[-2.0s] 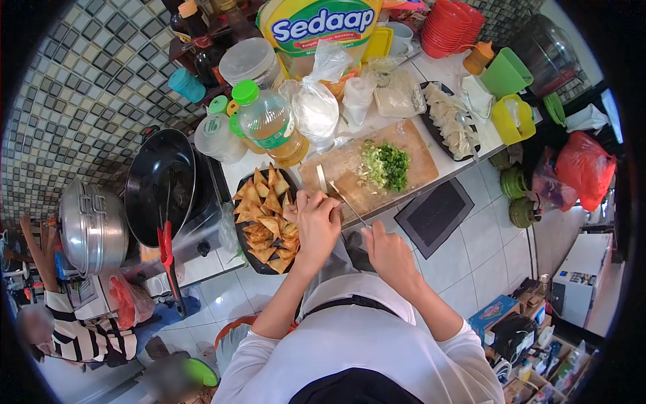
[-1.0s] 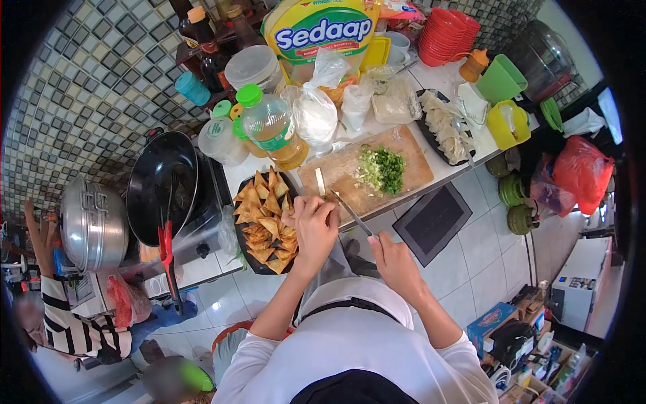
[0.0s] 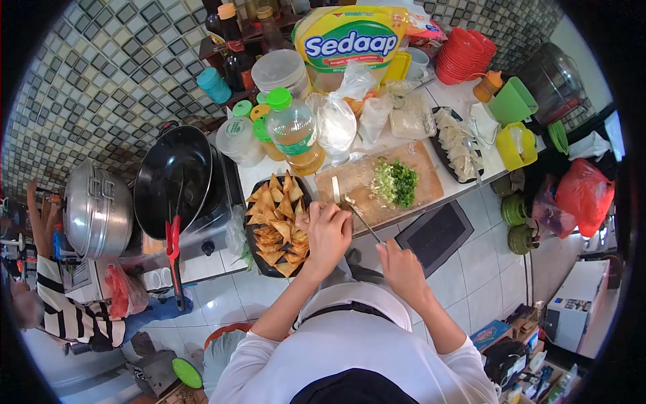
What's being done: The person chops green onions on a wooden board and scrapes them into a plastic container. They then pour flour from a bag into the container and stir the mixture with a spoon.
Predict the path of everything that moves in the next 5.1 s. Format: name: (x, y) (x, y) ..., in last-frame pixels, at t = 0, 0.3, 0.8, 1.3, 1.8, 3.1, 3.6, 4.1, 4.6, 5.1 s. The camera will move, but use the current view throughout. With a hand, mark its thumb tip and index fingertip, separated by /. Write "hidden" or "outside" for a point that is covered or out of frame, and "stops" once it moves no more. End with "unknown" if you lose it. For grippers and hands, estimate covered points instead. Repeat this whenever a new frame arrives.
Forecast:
kitchen knife: (369, 228) (382, 220) (397, 225) (392, 226) (393, 227) (404, 228) (422, 225) (405, 228) (407, 225) (386, 222)
white green onion stalk piece: (336, 189) (336, 189) (336, 189) (336, 189) (336, 189) (336, 189) (336, 189) (336, 189) (336, 189) (349, 203)
left hand: (348, 219)/(348, 219) (349, 216)/(346, 216) (359, 199)/(357, 196) (341, 198)/(340, 193) (363, 208)/(363, 205) (379, 204)/(378, 193) (383, 186)/(382, 180) (386, 194)/(381, 177) (330, 181)/(321, 186) (347, 210)/(341, 206)
right hand: (379, 246)/(388, 253) (392, 238)/(400, 247) (403, 240)/(409, 241) (400, 244)/(405, 243) (404, 247)/(406, 251) (410, 244)/(416, 242) (428, 249)/(437, 243) (413, 247)/(422, 240) (416, 243)/(420, 244) (398, 240)/(399, 240)

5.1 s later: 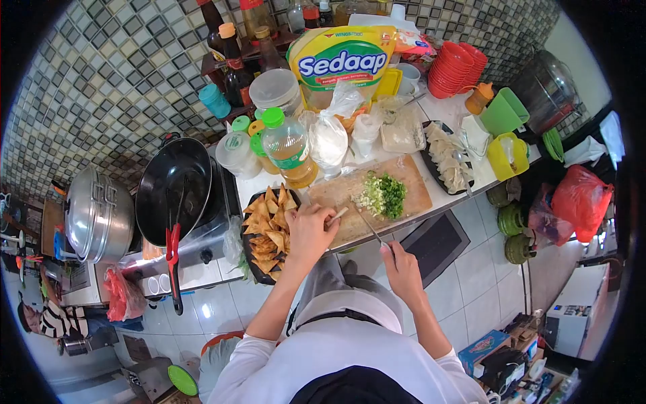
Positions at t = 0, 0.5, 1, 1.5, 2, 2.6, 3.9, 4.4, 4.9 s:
kitchen knife: (374, 232) (367, 235) (367, 235) (369, 232) (367, 234) (368, 233) (359, 226) (354, 225) (357, 230)
right hand: (385, 249)/(387, 250) (381, 252)/(382, 259) (375, 251)/(383, 255) (382, 250)/(389, 256) (375, 249)/(383, 253) (376, 247)/(387, 250) (374, 243)/(382, 251) (365, 242)/(375, 246) (371, 247)/(379, 253)

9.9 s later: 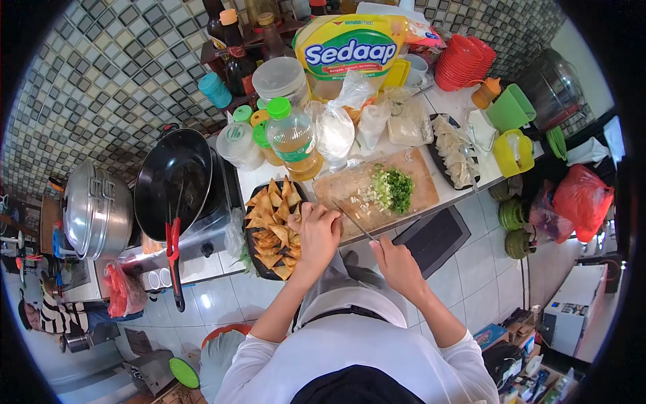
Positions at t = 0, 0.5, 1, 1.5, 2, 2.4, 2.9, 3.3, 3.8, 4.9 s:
kitchen knife: (359, 227) (359, 227) (359, 230) (361, 229) (357, 230) (356, 229) (356, 229) (367, 228) (399, 214) (458, 178)
left hand: (337, 221)/(338, 219) (338, 222)/(337, 220) (338, 221)/(336, 223) (337, 222)/(337, 223) (335, 223)/(334, 223) (334, 223)/(334, 222) (334, 224)/(335, 223) (334, 223)/(335, 222) (369, 205)/(365, 195) (366, 201)/(359, 192)
right hand: (373, 244)/(382, 248) (369, 241)/(380, 245) (373, 247)/(382, 252) (375, 246)/(384, 249) (374, 248)/(382, 255) (370, 244)/(379, 252) (370, 247)/(381, 250) (381, 242)/(390, 247) (407, 235)/(416, 231) (453, 199)/(458, 198)

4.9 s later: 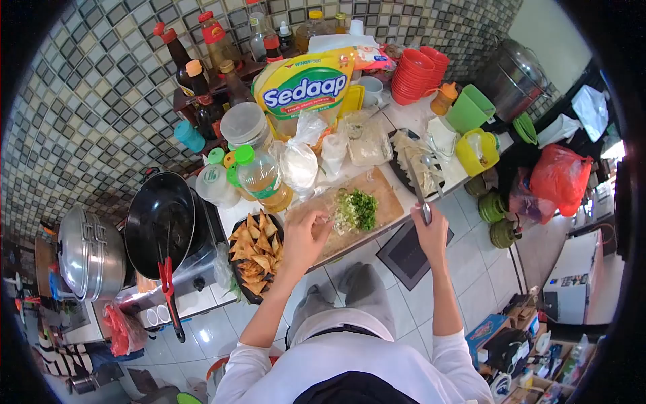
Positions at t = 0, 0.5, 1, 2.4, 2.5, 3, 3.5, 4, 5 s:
kitchen knife: (417, 189) (388, 126) (389, 127) (361, 228) (371, 195) (388, 200) (393, 204) (396, 212) (361, 180)
clear rectangular plastic container: (367, 140) (367, 140) (367, 140) (359, 290) (360, 290) (364, 274) (367, 268) (374, 262) (372, 264)
metal spoon: (372, 114) (372, 114) hidden (315, 301) (319, 307) (338, 302) (350, 300) (359, 290) (349, 260)
left hand: (332, 224)/(324, 217) (359, 168)/(353, 168) (357, 176)/(351, 177) (332, 307)/(327, 296) (333, 310)/(328, 300) (346, 301)/(337, 294) (366, 296)/(346, 290) (386, 291)/(359, 286) (381, 300)/(355, 290)
right hand: (414, 209)/(420, 207) (389, 144)/(393, 147) (394, 145)/(395, 141) (379, 238)/(379, 234) (391, 204)/(389, 200) (410, 201)/(409, 197) (411, 206)/(409, 201) (414, 216)/(412, 214) (380, 180)/(375, 172)

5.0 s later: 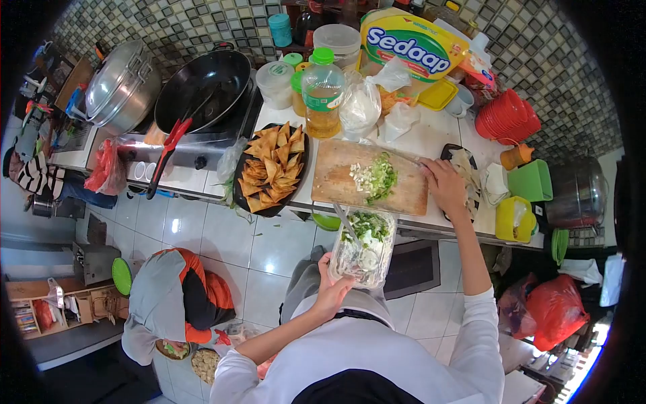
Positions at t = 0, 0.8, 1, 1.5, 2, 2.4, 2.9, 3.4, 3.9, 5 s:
kitchen knife: (409, 159) (396, 229) (404, 217) (386, 176) (391, 169) (386, 192) (393, 206) (412, 188) (422, 183) (421, 245)
pile of chopped green onions: (376, 179) (362, 220) (365, 227) (356, 227) (355, 229) (348, 231) (341, 235) (341, 244) (338, 257) (338, 230)
clear rectangular plastic container: (363, 247) (366, 247) (366, 245) (354, 244) (353, 243) (348, 244) (342, 244) (337, 254) (326, 264) (319, 240)
metal spoon: (347, 226) (343, 222) (345, 224) (336, 224) (336, 224) (330, 224) (343, 226) (347, 233) (349, 250) (331, 214)
left hand: (351, 280)/(335, 254) (361, 275)/(340, 251) (361, 275)/(339, 253) (348, 277)/(327, 252) (345, 277)/(325, 251) (337, 280)/(319, 255) (329, 282)/(311, 255) (315, 289)/(304, 258) (288, 282)/(289, 254) (272, 248)/(284, 228)
right hand: (425, 170)/(425, 160) (414, 242)/(413, 236) (422, 231)/(422, 224) (409, 186)/(407, 179) (413, 182)/(410, 176) (405, 202)/(401, 195) (405, 212)/(399, 204) (429, 201)/(427, 196) (436, 197)/(439, 192) (442, 251)/(433, 247)

